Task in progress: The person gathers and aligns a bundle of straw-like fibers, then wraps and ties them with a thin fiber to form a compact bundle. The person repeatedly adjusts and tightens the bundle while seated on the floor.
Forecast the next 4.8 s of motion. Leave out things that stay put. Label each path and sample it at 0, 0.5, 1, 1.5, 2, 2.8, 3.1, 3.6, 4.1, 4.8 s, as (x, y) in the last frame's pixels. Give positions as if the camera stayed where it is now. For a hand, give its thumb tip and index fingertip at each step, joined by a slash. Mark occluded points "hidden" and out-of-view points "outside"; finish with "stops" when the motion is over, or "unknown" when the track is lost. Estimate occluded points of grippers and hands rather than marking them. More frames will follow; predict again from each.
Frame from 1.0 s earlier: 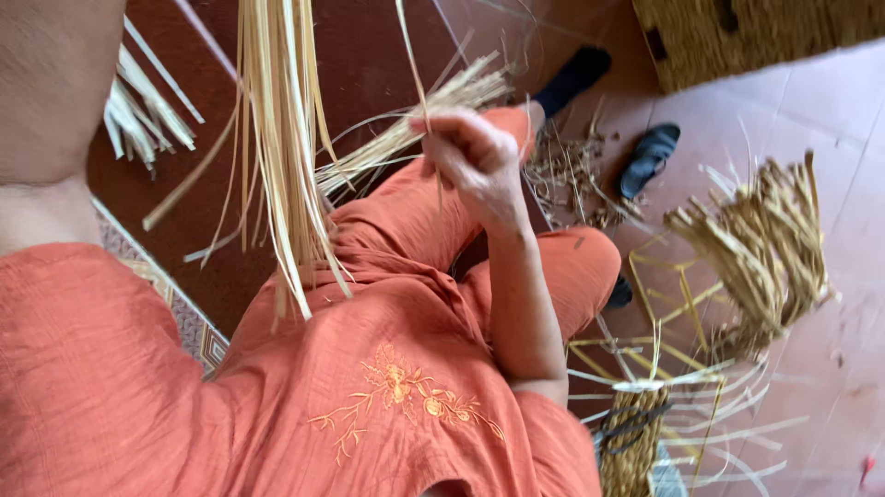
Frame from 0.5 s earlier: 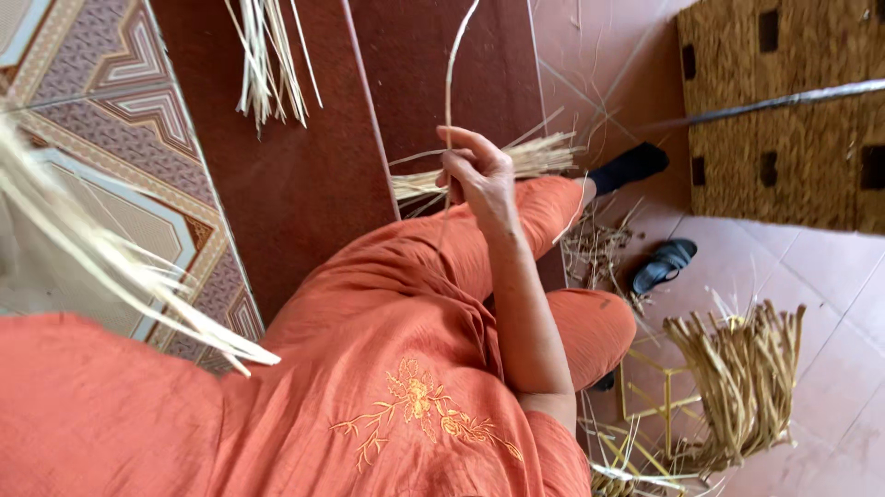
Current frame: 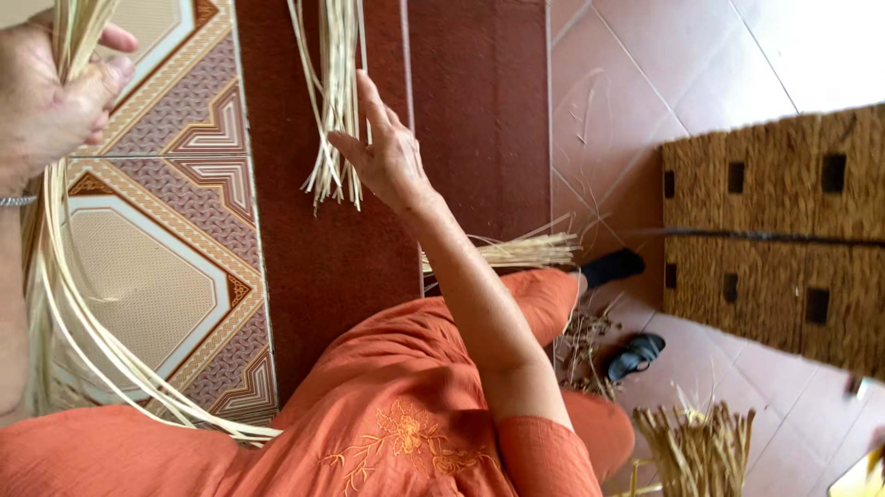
bundle of long straw-colored fibers: (58, 138) (183, 92) (519, 164) (610, 271) (621, 270) (615, 279) (609, 277) (615, 337) (605, 357) (582, 350)
left hand: (117, 54)/(125, 46) (243, 41)/(240, 54) (576, 232)/(590, 214) (615, 326)/(623, 318) (631, 309)/(629, 301) (630, 337)/(625, 332) (621, 325)/(611, 311) (590, 382)/(638, 382) (641, 370)/(635, 368) (601, 419)/(600, 415)
right hand: (335, 138)/(360, 73) (426, 237)/(428, 224) (550, 290)/(629, 270) (593, 371)/(602, 393) (594, 398)/(597, 420) (578, 407)/(594, 410) (577, 406)/(599, 407) (586, 375)/(588, 377) (553, 347)/(562, 348) (526, 332)/(526, 351)

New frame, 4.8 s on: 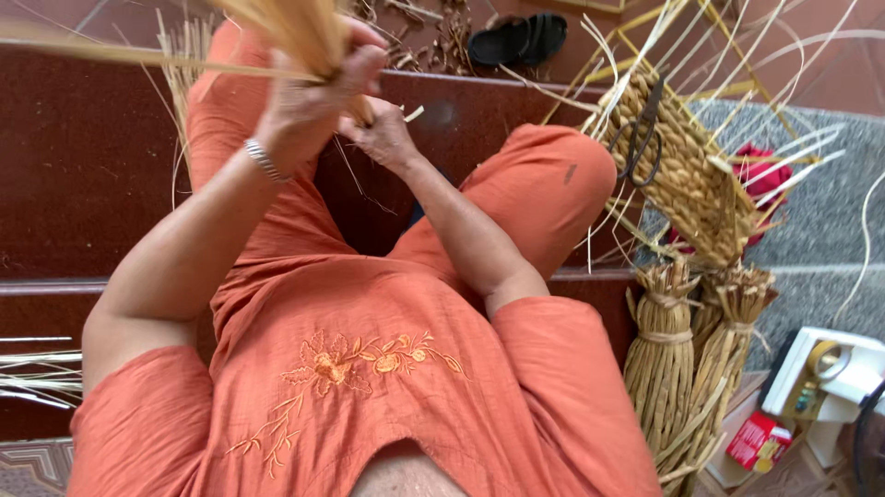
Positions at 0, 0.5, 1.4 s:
bundle of long straw-colored fibers: (315, 48) (174, 21) (213, 57)
left hand: (382, 59)/(380, 56) outside (227, 25)/(226, 57)
right hand: (321, 108)/(348, 109) (280, 97)/(291, 100) (367, 29)/(359, 25)

